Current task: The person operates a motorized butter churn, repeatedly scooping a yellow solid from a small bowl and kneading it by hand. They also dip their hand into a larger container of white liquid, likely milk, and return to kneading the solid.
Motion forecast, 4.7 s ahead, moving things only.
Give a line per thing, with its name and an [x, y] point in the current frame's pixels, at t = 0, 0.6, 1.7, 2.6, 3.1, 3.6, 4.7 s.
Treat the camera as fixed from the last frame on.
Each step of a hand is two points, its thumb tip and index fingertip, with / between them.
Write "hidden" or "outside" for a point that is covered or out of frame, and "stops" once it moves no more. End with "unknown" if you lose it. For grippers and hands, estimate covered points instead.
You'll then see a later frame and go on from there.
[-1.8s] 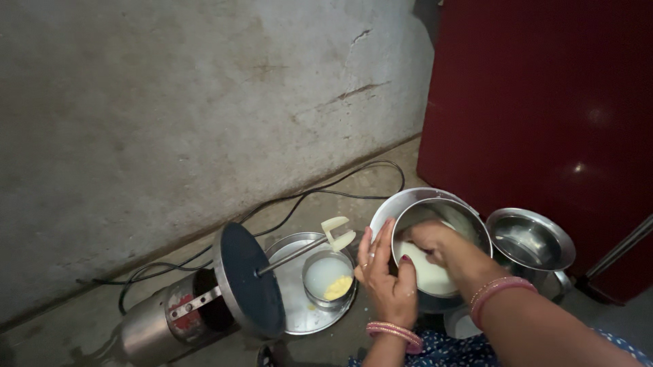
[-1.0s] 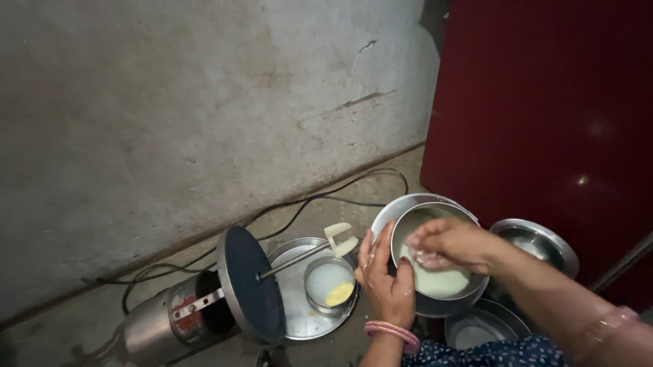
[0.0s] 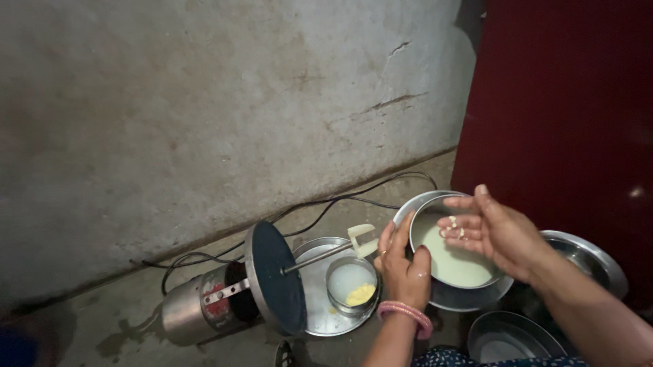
large steel milk can: [453, 253] [452, 237] [449, 226] stops
left hand: [422, 250]/[411, 215] [420, 204]/[409, 182] [329, 266]/[334, 263] [322, 266]/[330, 262] [323, 268]/[330, 263] [326, 269]/[331, 264] [323, 263]/[329, 260]
right hand: [481, 184]/[446, 206] [477, 148]/[445, 166] [372, 240]/[365, 244] [369, 287]/[368, 273] [371, 288]/[370, 272] [374, 283]/[368, 267] [370, 289]/[369, 263]

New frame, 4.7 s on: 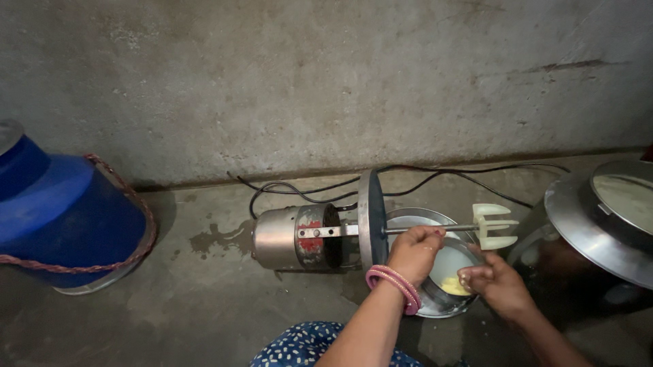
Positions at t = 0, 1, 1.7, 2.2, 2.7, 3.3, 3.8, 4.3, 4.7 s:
large steel milk can: [595, 240] [595, 240] [595, 240] [595, 240] [595, 240] [595, 240] [595, 237] [563, 247] [574, 259]
left hand: [438, 235]/[443, 234] [441, 232]/[444, 232] [443, 234]/[446, 234] [434, 234]/[441, 232] [428, 235]/[433, 235] [427, 246]/[432, 249] [610, 189]/[566, 172] [566, 184]/[581, 166] [586, 200]/[610, 176]
right hand: [467, 278]/[471, 249] [472, 285]/[463, 248] [482, 270]/[478, 251] [452, 318]/[450, 271] [508, 269]/[495, 255] outside/[589, 199] [622, 250]/[627, 231] [625, 242]/[624, 229] [616, 285]/[607, 260]

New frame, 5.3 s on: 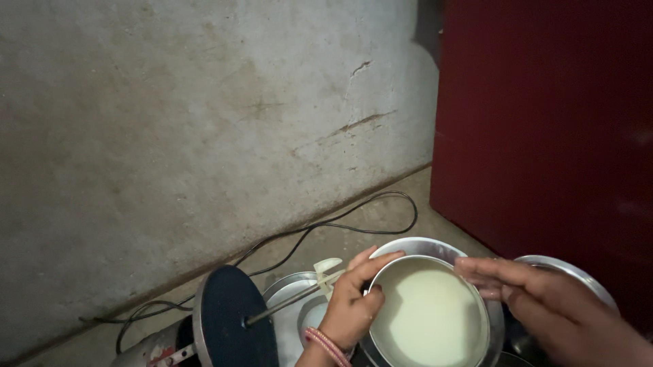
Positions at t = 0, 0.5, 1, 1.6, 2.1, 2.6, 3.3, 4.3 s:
large steel milk can: [431, 304] [436, 318] [429, 320] [409, 311] [421, 303] [439, 306] [443, 302] [434, 292]
left hand: [378, 296]/[400, 258] [378, 307]/[401, 268] [373, 305]/[395, 267] [375, 276]/[386, 254] [384, 266]/[390, 246] [389, 273]/[395, 250] [393, 267]/[398, 247] [390, 254]/[394, 237]
right hand: [507, 294]/[473, 269] [518, 280]/[484, 264] [490, 291]/[451, 268] [448, 312]/[418, 275] [388, 278]/[392, 273] [380, 294]/[371, 289] [398, 336]/[389, 330] [412, 280]/[423, 305]

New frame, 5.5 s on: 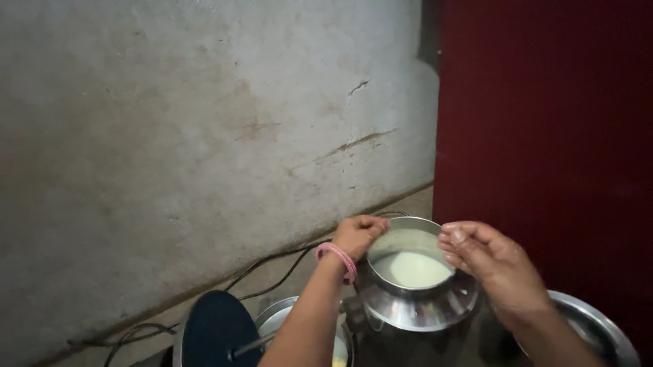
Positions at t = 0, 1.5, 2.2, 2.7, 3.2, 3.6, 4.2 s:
large steel milk can: [416, 291] [444, 289] [444, 299] [449, 296] [448, 296] [441, 292] [427, 292]
left hand: [385, 225]/[383, 224] [382, 246]/[381, 232] [399, 237]/[412, 221] [402, 234]/[415, 218] [403, 229]/[412, 223] [392, 239]/[380, 235] [397, 235]/[407, 222]
right hand: [460, 231]/[444, 233] [389, 230]/[398, 272] [411, 257]/[413, 267] [413, 296]/[411, 290] [442, 277]/[425, 286] [455, 232]/[431, 245] [445, 229]/[442, 227]

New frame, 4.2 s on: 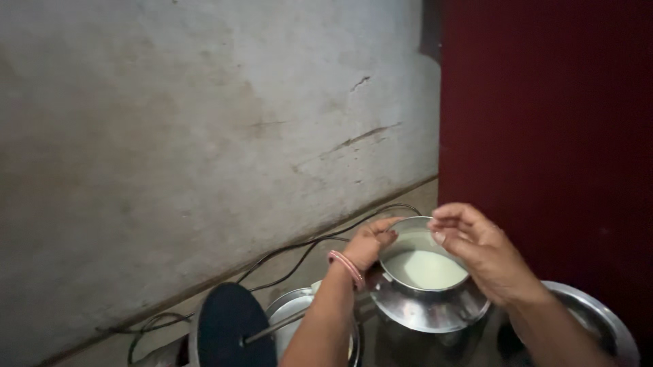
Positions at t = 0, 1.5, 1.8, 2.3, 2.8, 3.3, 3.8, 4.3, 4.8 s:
left hand: [396, 235]/[407, 222] [300, 342]/[317, 347] [296, 328]/[312, 330] [296, 320]/[312, 323] [297, 322]/[312, 325] [294, 320]/[307, 322] [261, 315]/[281, 315] [271, 316]/[289, 318] [277, 315]/[294, 317]
right hand: [441, 231]/[438, 229] [359, 339]/[340, 337] outside/[343, 342] outside/[350, 342] outside/[356, 360] outside/[361, 361] [367, 338]/[369, 320] [370, 338]/[372, 326] [368, 342]/[375, 332]

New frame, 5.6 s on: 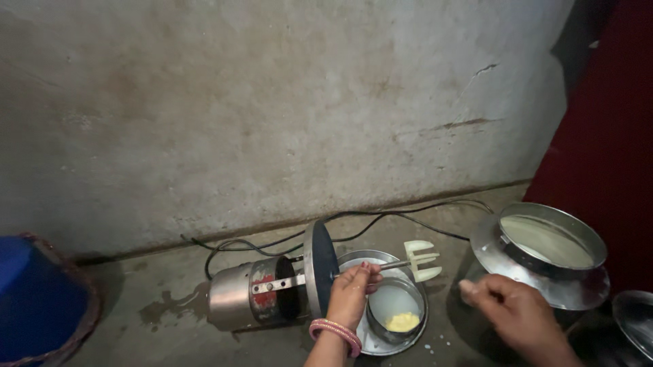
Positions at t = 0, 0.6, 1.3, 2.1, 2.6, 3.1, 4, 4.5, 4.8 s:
large steel milk can: [536, 275] [536, 275] [525, 285] [528, 277] [541, 280] [544, 278] [557, 276] [550, 275] [550, 272]
left hand: [365, 265]/[379, 271] [461, 271]/[456, 265] [493, 227]/[503, 217] [490, 223]/[498, 216] [504, 222]/[511, 215] [507, 221]/[514, 214] [519, 225]/[531, 216] [512, 215]/[506, 211] [464, 231]/[458, 226]
right hand: [470, 290]/[479, 306] [592, 223]/[577, 226] [595, 220]/[578, 215] [522, 257]/[523, 258] [488, 244]/[492, 259] [501, 267]/[496, 266] [488, 263]/[482, 257] [561, 243]/[532, 240] [583, 227]/[548, 223]

